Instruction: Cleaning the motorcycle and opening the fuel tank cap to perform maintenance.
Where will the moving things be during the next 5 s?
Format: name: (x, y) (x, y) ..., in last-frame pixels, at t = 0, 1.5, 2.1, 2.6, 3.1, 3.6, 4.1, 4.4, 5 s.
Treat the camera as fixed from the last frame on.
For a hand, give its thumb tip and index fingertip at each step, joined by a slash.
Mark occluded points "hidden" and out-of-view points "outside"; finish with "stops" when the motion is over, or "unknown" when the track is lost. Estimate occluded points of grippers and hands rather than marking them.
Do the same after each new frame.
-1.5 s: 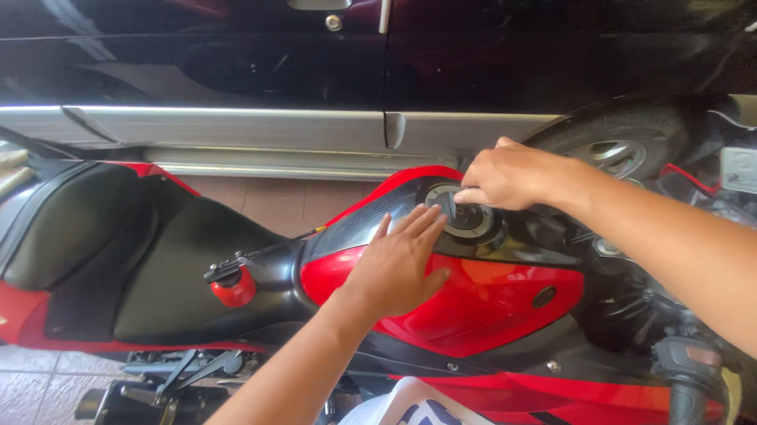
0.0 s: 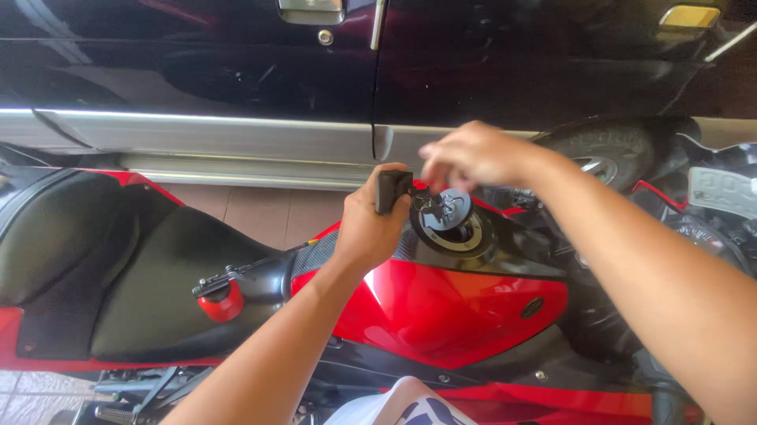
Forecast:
motorcycle key with black fob: (402, 191) (403, 203) (405, 203) (405, 208) (409, 211) (408, 207) (403, 205) (402, 204) (411, 200)
left hand: (409, 197)/(402, 171) (397, 219)/(399, 190) (396, 202)/(396, 203) (403, 198)/(404, 219) (394, 218)/(398, 220) (400, 195)/(397, 205) (408, 200)/(401, 210) (410, 201)/(402, 197) (407, 202)/(405, 194)
right hand: (429, 152)/(435, 184) (451, 209)/(442, 184) (448, 211)/(441, 183) (447, 212)/(441, 184) (447, 211)/(441, 183) (445, 211)/(440, 184) (435, 216)/(437, 176) (437, 216)/(439, 178) (444, 212)/(445, 182)

